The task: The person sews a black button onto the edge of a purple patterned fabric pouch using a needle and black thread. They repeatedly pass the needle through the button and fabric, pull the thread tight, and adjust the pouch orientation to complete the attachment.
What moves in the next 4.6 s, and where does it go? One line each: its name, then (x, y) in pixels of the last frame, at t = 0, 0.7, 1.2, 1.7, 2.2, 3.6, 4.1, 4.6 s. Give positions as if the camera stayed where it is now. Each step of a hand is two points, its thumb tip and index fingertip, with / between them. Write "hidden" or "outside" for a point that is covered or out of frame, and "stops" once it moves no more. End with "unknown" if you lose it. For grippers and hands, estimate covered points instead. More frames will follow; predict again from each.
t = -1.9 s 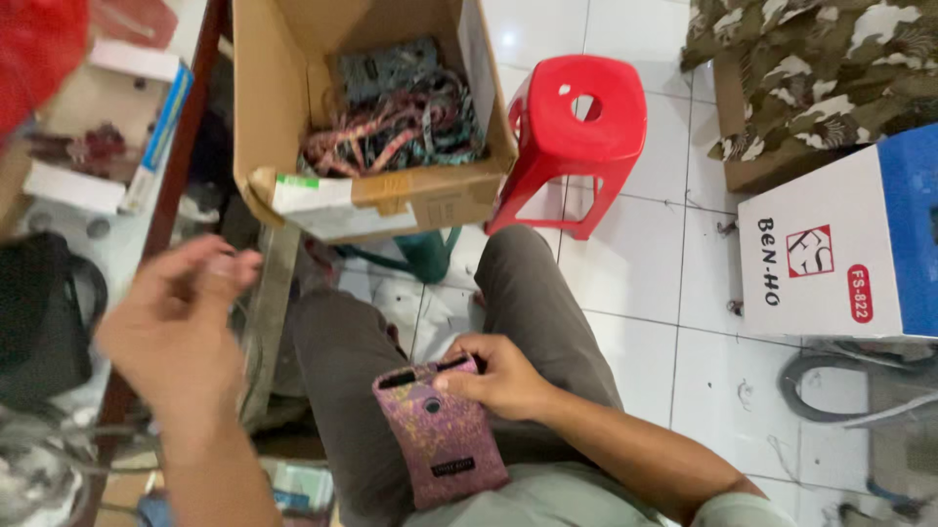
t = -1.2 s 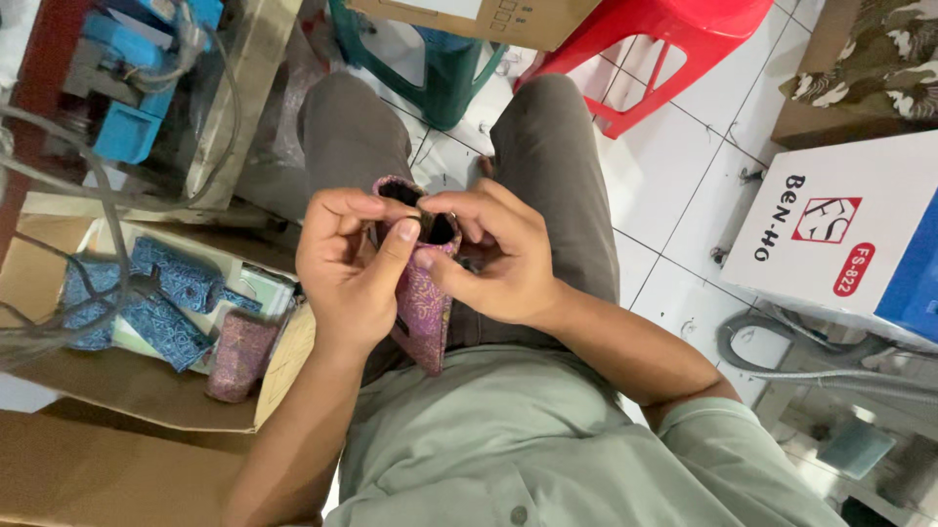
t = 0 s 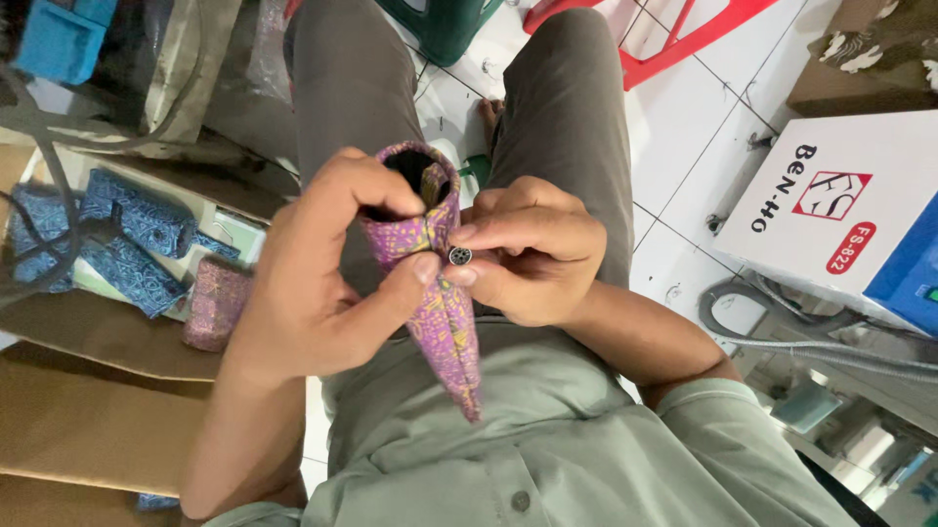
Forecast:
purple patterned fabric pouch: (437, 293) (462, 302) (477, 280) (478, 281) (486, 290) (519, 291) (549, 294) (599, 317)
small black button: (459, 255) (480, 258) (506, 246) (481, 254) (492, 253) (506, 277) (541, 284) (543, 288)
needle with black thread: hidden hidden hidden hidden hidden hidden (573, 230) (600, 275)
left hand: (422, 259)/(405, 225) (469, 261)/(461, 253) (479, 283)/(462, 208) (471, 272)/(459, 229) (484, 261)/(471, 236) (519, 284)/(493, 259) (537, 294)/(522, 267) (576, 370)/(581, 339)
right hand: (455, 273)/(468, 237) (465, 264)/(486, 232) (504, 251)/(517, 219) (483, 266)/(498, 234) (505, 264)/(495, 191) (551, 150)/(559, 130) (593, 216)/(590, 205) (635, 261)/(618, 256)

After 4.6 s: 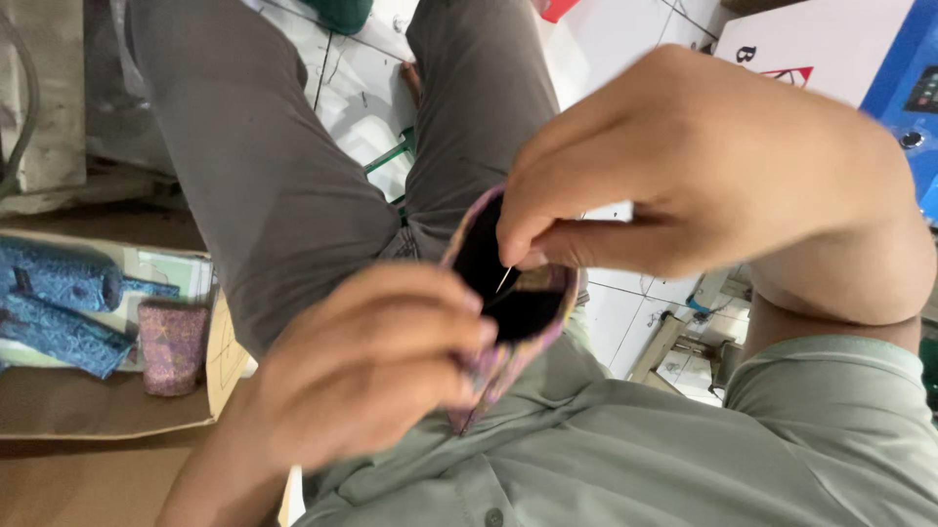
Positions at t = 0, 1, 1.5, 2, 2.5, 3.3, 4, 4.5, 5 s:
purple patterned fabric pouch: (506, 329) (482, 318) (479, 322) (477, 324) (467, 328) (452, 329) (414, 366) (409, 369) (425, 340)
small black button: (453, 299) (459, 306) (450, 308) (447, 313) (449, 307) (436, 303) hidden hidden (422, 299)
left hand: (495, 391)/(483, 366) (463, 295)/(433, 293) (455, 300)/(422, 293) (453, 301)/(422, 299) (450, 290)/(421, 292) (439, 287)/(409, 290) (414, 302)/(392, 297) (412, 296)/(386, 294) (422, 289)/(390, 290)
right hand: (541, 252)/(517, 253) (522, 253)/(496, 265) (518, 269)/(492, 276) (518, 252)/(500, 268) (505, 279)/(481, 276) (502, 260)/(479, 261) (538, 196)/(518, 205) (548, 168)/(513, 171) (489, 259)/(467, 259)

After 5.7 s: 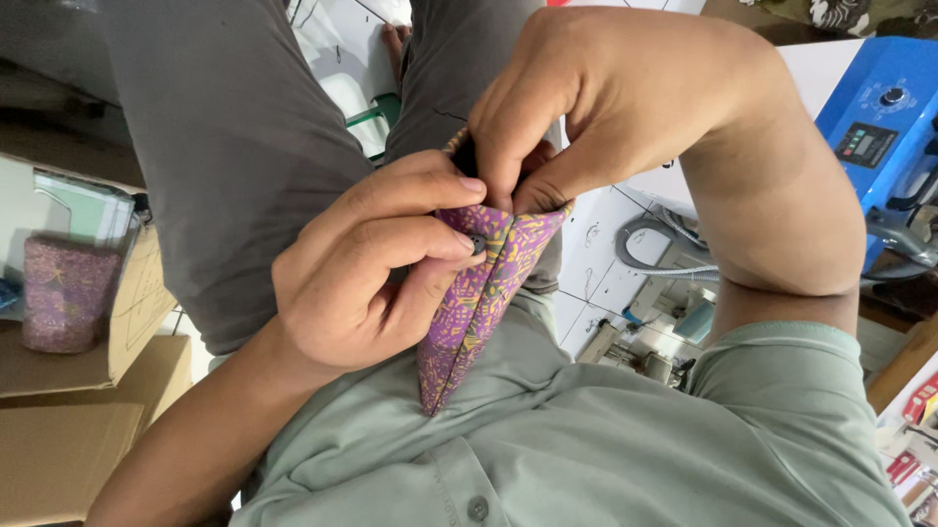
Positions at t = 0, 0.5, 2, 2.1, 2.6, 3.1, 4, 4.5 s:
small black button: (478, 244) (476, 241) (475, 245) (473, 246) (471, 245) (474, 247) (475, 224) (485, 228)
left hand: (476, 235)/(454, 229) (478, 236)/(448, 228) (475, 232)/(446, 229) (473, 235)/(443, 227) (473, 233)/(443, 230) (470, 230)/(444, 226) (462, 227)/(455, 204) (473, 237)/(460, 217)
right hand: (527, 222)/(504, 209) (529, 217)/(512, 218) (509, 197)/(501, 204) (518, 201)/(501, 210) (521, 208)/(513, 212) (510, 210)/(503, 207) (502, 183)/(490, 185) (507, 188)/(489, 188)

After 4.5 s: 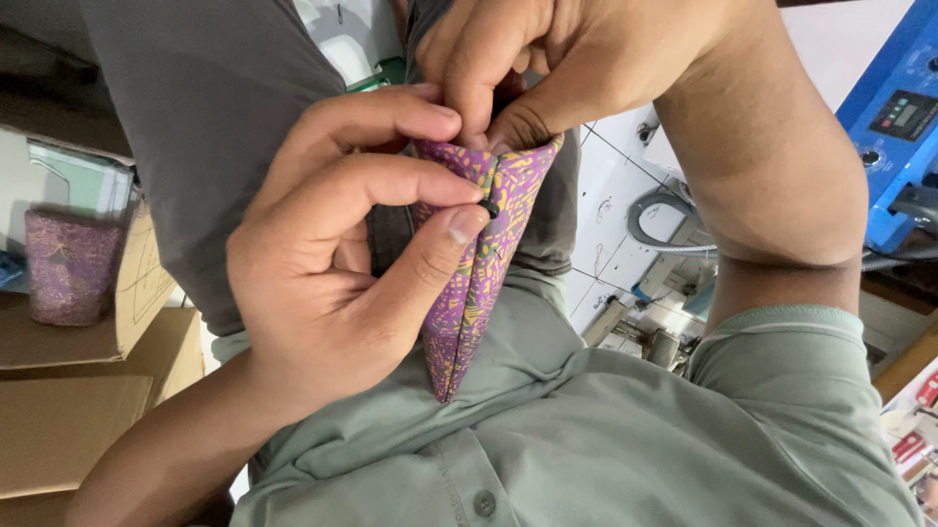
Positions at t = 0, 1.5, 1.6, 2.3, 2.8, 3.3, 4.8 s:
purple patterned fabric pouch: (481, 256) (455, 283) (458, 284) (458, 282) (466, 277) (458, 258) (456, 274)
small black button: (488, 209) (470, 202) (469, 206) (477, 220) (472, 218) (437, 190) hidden
left hand: (475, 219)/(460, 197) (460, 217)/(449, 180) (462, 215)/(447, 184) (470, 231)/(450, 202) (458, 238)/(443, 210) (435, 213)/(428, 183) (441, 204)/(439, 179)
right hand: (513, 165)/(494, 165) (502, 149)/(475, 144) (504, 149)/(477, 144) (492, 161)/(473, 155) (511, 155)/(455, 116) (467, 160)/(422, 101) (522, 254)/(535, 254)

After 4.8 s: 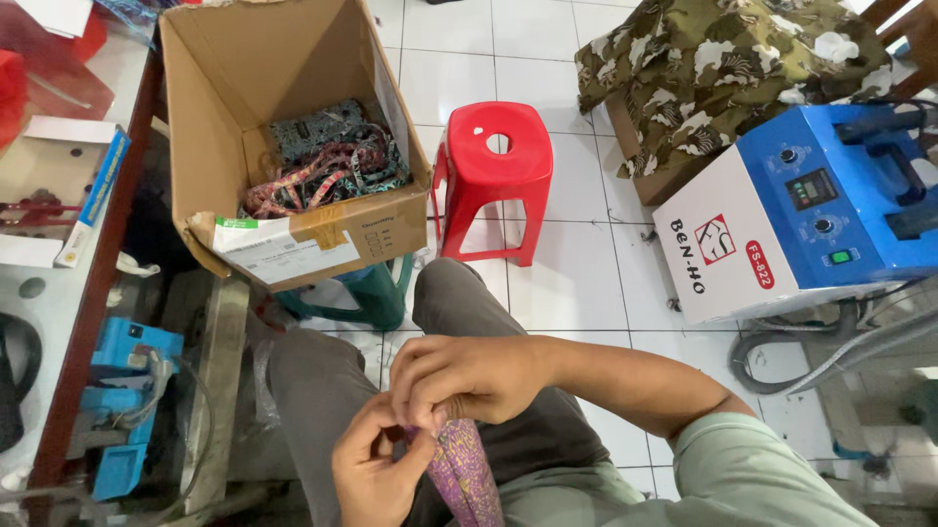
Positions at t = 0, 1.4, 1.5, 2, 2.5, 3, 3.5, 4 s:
purple patterned fabric pouch: (460, 468) (451, 436) (452, 440) (453, 448) (442, 436) (456, 461) (468, 471) (457, 474)
small black button: hidden (428, 394) (432, 398) (440, 409) hidden hidden hidden hidden
needle with black thread: hidden (483, 331) (465, 344) (433, 299) (405, 318) (382, 334) hidden hidden
left hand: (432, 429)/(418, 416) (434, 405)/(425, 390) (441, 405)/(431, 390) (450, 421)/(437, 403) (438, 440)/(421, 434) (444, 507)/(430, 518) outside (435, 522)/outside
right hand: (429, 431)/(436, 427) (529, 251)/(519, 265) (506, 258)/(494, 272) (480, 217)/(520, 244) unknown

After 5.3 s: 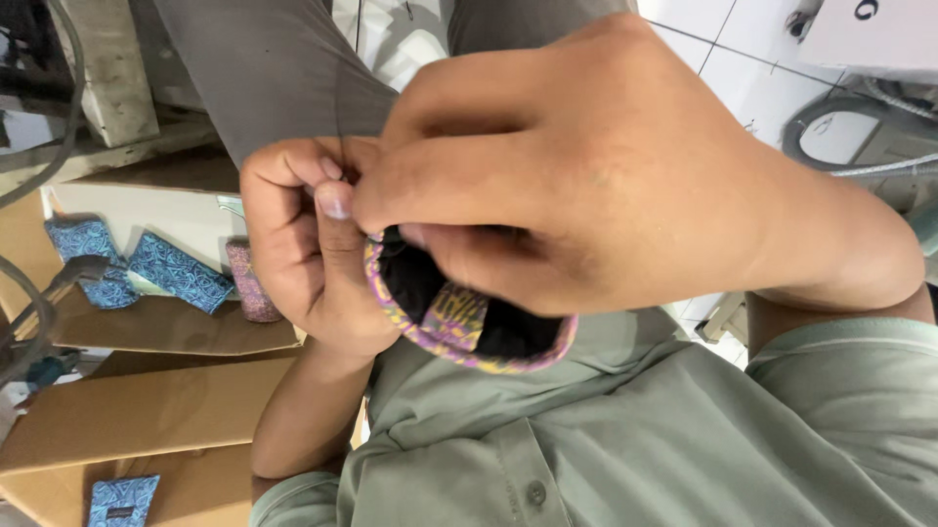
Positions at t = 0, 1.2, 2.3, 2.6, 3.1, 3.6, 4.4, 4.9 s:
purple patterned fabric pouch: (466, 305) (446, 240) (451, 235) (446, 239) (432, 239) (474, 229) (592, 252) (602, 215)
left hand: (340, 187)/(337, 185) (327, 162)/(337, 167) (365, 223)/(331, 222) (366, 219)/(353, 200) (365, 200)/(366, 168) (356, 227)/(357, 190) (474, 299)/(480, 292) (568, 462)/(587, 435)
right hand: (432, 225)/(392, 207) (438, 176)/(427, 169) (434, 188)/(397, 191) (426, 236)/(402, 210) (389, 221)/(383, 194) (443, 147)/(433, 127) (534, 183)/(517, 180) (561, 142)/(542, 138)

